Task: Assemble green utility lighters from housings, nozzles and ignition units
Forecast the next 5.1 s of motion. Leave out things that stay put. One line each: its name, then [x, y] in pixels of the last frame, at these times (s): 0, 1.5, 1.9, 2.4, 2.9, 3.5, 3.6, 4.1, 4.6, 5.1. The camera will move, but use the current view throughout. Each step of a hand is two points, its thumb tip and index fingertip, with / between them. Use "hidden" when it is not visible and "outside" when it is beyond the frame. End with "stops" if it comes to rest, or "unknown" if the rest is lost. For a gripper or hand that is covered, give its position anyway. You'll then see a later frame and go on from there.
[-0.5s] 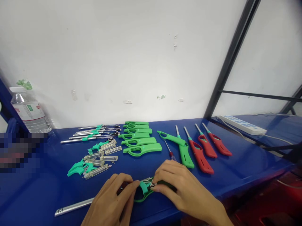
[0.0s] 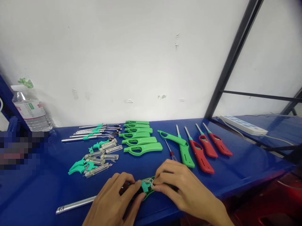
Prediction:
left hand: [137, 189]/[143, 183] [137, 190]/[141, 184] [134, 190]/[138, 185] [133, 191]/[140, 184] [133, 191]/[141, 184] [132, 193]/[140, 186] stops
right hand: [152, 186]/[154, 191] [150, 193]/[153, 191] [150, 194]/[153, 190] [147, 190]/[150, 191] [147, 190]/[152, 194] [151, 188]/[151, 195] [151, 188]/[151, 195] [150, 188]/[152, 194] [147, 185]/[150, 193] [147, 188]/[150, 197]

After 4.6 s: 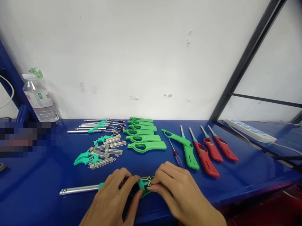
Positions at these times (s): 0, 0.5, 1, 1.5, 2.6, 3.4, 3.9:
partly assembled green lighter with metal nozzle: [140, 185] [140, 185] [142, 187] [143, 189] [137, 190] [143, 195] [138, 191]
clear gas cartridge: [102, 163] [102, 163] [102, 163] [102, 163] [102, 163] [155, 182] [153, 174]
left hand: [134, 187]/[142, 181] [134, 186]/[142, 182] [135, 188]/[144, 181] [139, 191]/[146, 182] [92, 156]/[91, 161] [143, 176]/[152, 182] [106, 159]/[113, 162]
right hand: [151, 182]/[153, 190] [150, 185]/[153, 194] [157, 180]/[151, 184] [155, 180]/[145, 184] [157, 178]/[149, 186] [152, 187]/[144, 178] [158, 178]/[149, 176]

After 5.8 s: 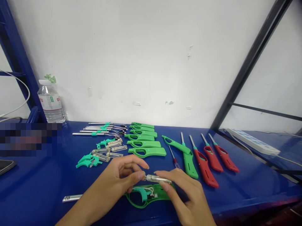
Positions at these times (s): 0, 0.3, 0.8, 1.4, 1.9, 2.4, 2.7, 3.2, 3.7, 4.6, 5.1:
partly assembled green lighter with metal nozzle: [138, 196] [138, 196] [138, 196] [138, 196] [138, 196] [138, 196] [144, 195] [138, 194] [141, 197] [143, 199] [143, 199]
clear gas cartridge: [158, 180] [156, 182] [155, 183] [154, 182] [153, 183] [157, 179] [174, 175] [165, 184] [165, 186] [163, 189] [156, 202]
small white valve lever: [144, 178] [147, 181] [147, 181] [147, 180] [147, 182] [152, 177] [169, 172] [160, 181] [159, 184] [157, 188] [148, 207]
left hand: [150, 171]/[147, 171] [152, 174]/[148, 174] [153, 183]/[141, 178] [154, 179]/[135, 180] [151, 174]/[132, 183] [154, 170]/[147, 171] [150, 178]/[152, 185] [128, 180]/[132, 183] [138, 182]/[142, 194] [131, 192]/[140, 199] [131, 195]/[139, 198]
right hand: [161, 183]/[154, 177] [158, 185]/[153, 182] [158, 186]/[149, 175] [158, 187]/[148, 175] [161, 185]/[147, 174] [162, 187]/[152, 177] [178, 181]/[168, 177] [159, 183]/[162, 193] [159, 187]/[162, 196] [158, 189]/[158, 197] [158, 189]/[155, 203]

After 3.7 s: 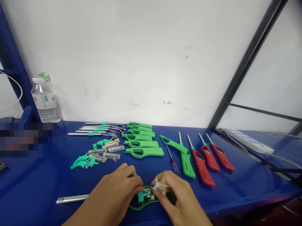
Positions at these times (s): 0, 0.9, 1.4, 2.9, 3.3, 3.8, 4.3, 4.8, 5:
clear gas cartridge: [162, 186] [161, 189] [153, 202] [158, 187] [159, 187] [158, 188] [157, 183] [154, 184] [152, 186]
small white valve lever: [156, 185] [153, 188] [146, 208] [152, 188] [152, 188] [151, 189] [150, 181] [146, 182] [145, 185]
left hand: [135, 183]/[139, 195] [128, 193]/[137, 200] [128, 196]/[136, 199] [120, 192]/[132, 188] [118, 187]/[126, 196] [112, 188]/[126, 195] [115, 187]/[128, 190] [112, 188]/[129, 187] [111, 189]/[129, 186]
right hand: [156, 187]/[159, 196] [155, 189]/[155, 198] [155, 190]/[152, 204] [149, 184]/[160, 198] [149, 184]/[160, 198] [150, 185]/[159, 198] [150, 186]/[153, 194] [149, 187]/[151, 195] [149, 189]/[149, 196]

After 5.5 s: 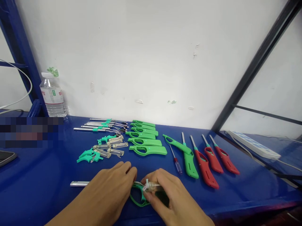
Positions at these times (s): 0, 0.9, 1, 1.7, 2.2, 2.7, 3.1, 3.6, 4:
left hand: [117, 186]/[131, 185] [121, 181]/[136, 181] [120, 181]/[135, 183] [121, 179]/[137, 185] [126, 183]/[138, 187] [130, 182]/[140, 187] [129, 182]/[141, 184] [132, 177]/[144, 170] [118, 172]/[134, 170]
right hand: [147, 193]/[147, 194] [150, 186]/[149, 193] [151, 185]/[150, 192] [151, 189]/[149, 191] [152, 188]/[150, 192] [153, 187]/[151, 191] [154, 187]/[152, 194] [153, 189]/[152, 195] [151, 189]/[151, 195]

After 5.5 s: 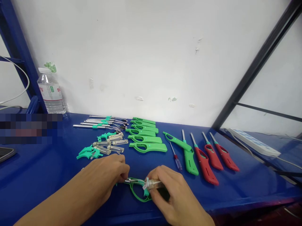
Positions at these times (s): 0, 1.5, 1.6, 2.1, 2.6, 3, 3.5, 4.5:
clear gas cartridge: [153, 184] [156, 180] [156, 180] [157, 179] [157, 180] [160, 179] [161, 182] [161, 183]
small white valve lever: [146, 184] [149, 179] [149, 179] [151, 177] [151, 179] [154, 177] [153, 181] [153, 183]
left hand: [115, 174]/[119, 184] [124, 181]/[134, 187] [126, 180]/[135, 186] [127, 180]/[136, 183] [127, 180]/[137, 182] [128, 181]/[135, 187] stops
right hand: [152, 185]/[152, 193] [156, 184]/[154, 191] [155, 185]/[153, 190] [153, 182]/[156, 191] [149, 183]/[156, 192] [149, 180]/[160, 192] stops

